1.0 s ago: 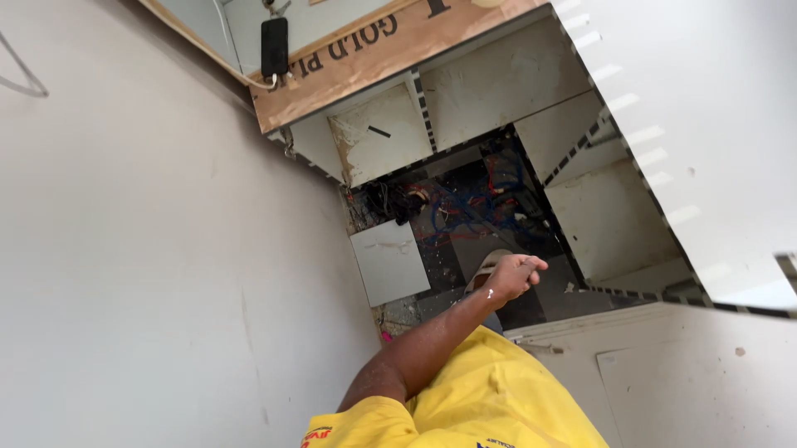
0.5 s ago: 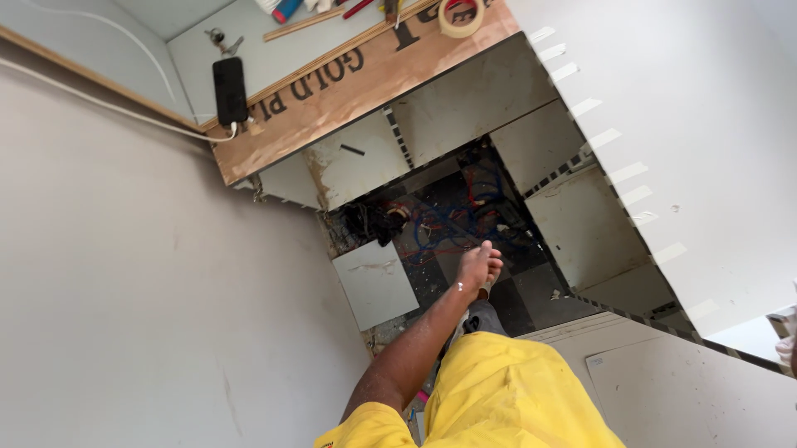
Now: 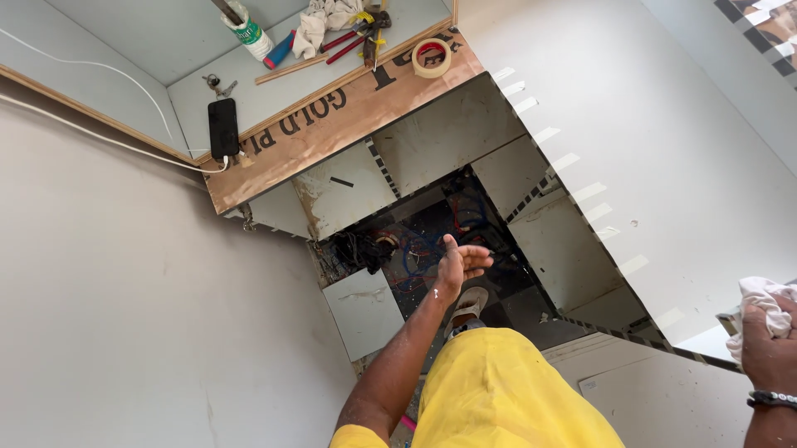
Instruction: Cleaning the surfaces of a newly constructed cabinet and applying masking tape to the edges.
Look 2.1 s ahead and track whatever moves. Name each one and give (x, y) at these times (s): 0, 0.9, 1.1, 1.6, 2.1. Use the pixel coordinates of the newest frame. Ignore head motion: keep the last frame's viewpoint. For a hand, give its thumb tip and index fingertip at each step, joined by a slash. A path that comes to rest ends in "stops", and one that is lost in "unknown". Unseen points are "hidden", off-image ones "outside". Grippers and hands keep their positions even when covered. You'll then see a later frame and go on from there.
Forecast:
white cleaning rag: (762, 311) (550, 312) (489, 273) (508, 112) (456, 20)
left hand: (446, 237)/(479, 252) (534, 316)/(542, 282) (476, 281)/(493, 252) (357, 250)/(365, 251) (365, 222)/(359, 230)
right hand: (757, 312)/(767, 308) (552, 290)/(549, 262) (486, 287)/(490, 238) (499, 99)/(512, 90) (456, 30)/(458, 1)

